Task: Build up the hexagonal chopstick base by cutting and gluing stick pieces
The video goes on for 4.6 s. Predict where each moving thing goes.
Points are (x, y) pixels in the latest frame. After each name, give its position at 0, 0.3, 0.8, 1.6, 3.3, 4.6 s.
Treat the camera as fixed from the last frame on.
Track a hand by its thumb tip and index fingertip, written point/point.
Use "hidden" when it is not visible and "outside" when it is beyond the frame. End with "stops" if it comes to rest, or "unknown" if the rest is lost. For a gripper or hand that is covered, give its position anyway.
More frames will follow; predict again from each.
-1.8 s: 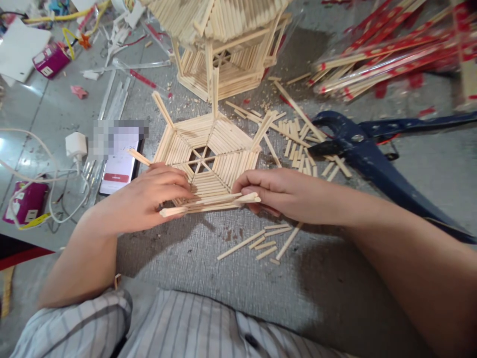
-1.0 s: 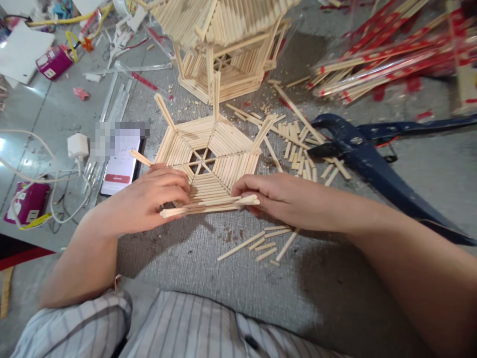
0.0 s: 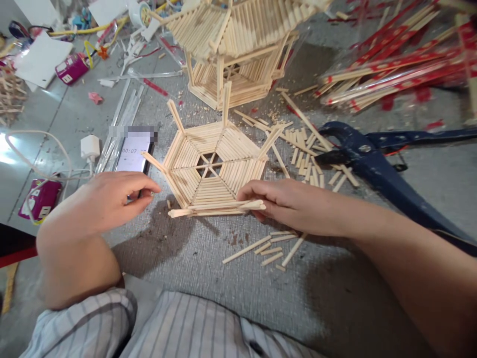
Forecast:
left hand: (151, 199)/(159, 196) (160, 201)/(165, 200) (166, 209)/(169, 202) (191, 217)/(199, 209) (188, 215)/(189, 209) (188, 215)/(188, 211)

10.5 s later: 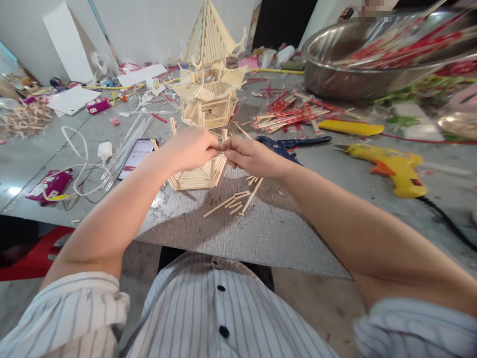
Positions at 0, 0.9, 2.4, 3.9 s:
blue pipe cutter: (282, 147) (282, 147) (311, 112) (264, 160)
thin chopstick piece: hidden (269, 184) (247, 164) (245, 155)
left hand: (215, 150)/(215, 156) (264, 190)/(261, 197) (250, 169)/(249, 173) (244, 161)/(242, 171)
right hand: (226, 154)/(221, 156) (284, 167)/(292, 165) (287, 157)/(293, 152) (271, 180)/(264, 150)

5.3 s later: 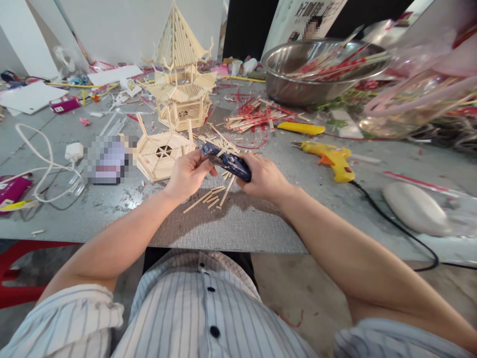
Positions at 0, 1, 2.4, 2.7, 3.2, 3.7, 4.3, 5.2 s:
blue pipe cutter: (231, 163) (230, 163) (229, 162) (230, 162) (230, 163) (230, 163) (231, 162) (258, 146)
thin chopstick piece: (218, 155) (218, 155) (217, 154) (218, 155) (221, 157) (219, 156) (221, 156) (223, 166)
left hand: (219, 159)/(214, 172) (218, 159)/(208, 174) (218, 159)/(209, 173) (219, 161)/(208, 172) (220, 164)/(206, 175) (219, 162)/(206, 171) (222, 163)/(208, 175) (221, 172)/(219, 177)
right hand: (238, 179)/(233, 163) (236, 179)/(228, 157) (238, 177)/(235, 166) (237, 178)/(230, 156) (238, 179)/(230, 158) (238, 178)/(236, 169) (240, 179)/(226, 154) (248, 153)/(264, 139)

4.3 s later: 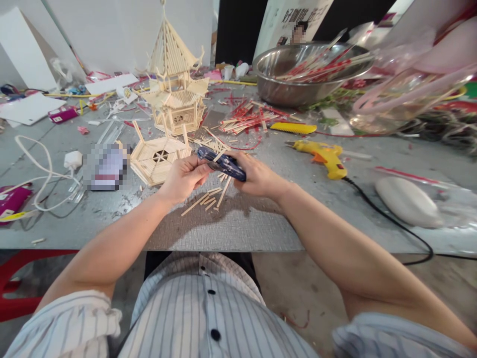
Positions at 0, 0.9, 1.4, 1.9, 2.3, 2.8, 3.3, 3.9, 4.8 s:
blue pipe cutter: (226, 165) (252, 148) (256, 155) stops
thin chopstick piece: (214, 160) (218, 169) (221, 172) (221, 173) (227, 187) (223, 177) hidden hidden hidden
thin chopstick piece: (194, 205) (194, 205) (194, 205) (194, 205) (194, 205) (194, 205) (194, 205) (188, 204) (149, 168)
left hand: (215, 166)/(203, 178) (216, 175)/(215, 180) (218, 176)/(214, 184) (219, 172)/(216, 181) (224, 191)/(218, 201) (211, 180)/(208, 182) (205, 201)/(200, 200) (201, 201)/(199, 203) (166, 157)/(164, 162)
right hand: (235, 181)/(220, 157) (242, 155)/(257, 141) (225, 171)/(219, 169) (223, 171)/(228, 180) (235, 181)/(240, 195) (221, 179)/(217, 177) (213, 191)/(213, 192) (214, 189)/(213, 191) (180, 171)/(186, 169)

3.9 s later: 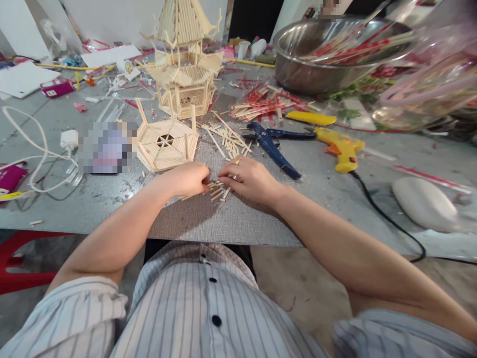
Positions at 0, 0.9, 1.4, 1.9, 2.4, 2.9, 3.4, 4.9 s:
thin chopstick piece: (195, 193) (156, 152) (134, 130) (139, 154) (143, 154) (146, 150) (149, 150) (154, 123)
left hand: (207, 190)/(204, 192) (173, 139)/(170, 145) (139, 146)/(144, 144) (149, 171)/(154, 166) (155, 172)/(158, 169) (158, 168)/(156, 170) (158, 168)/(155, 172) (154, 139)/(152, 145)
right hand: (221, 178)/(219, 180) (187, 156)/(194, 155) (185, 162)/(190, 161) (179, 163)/(196, 162) (178, 163)/(193, 162) (177, 160)/(192, 162) (180, 161)/(192, 160) (183, 161)/(189, 165)

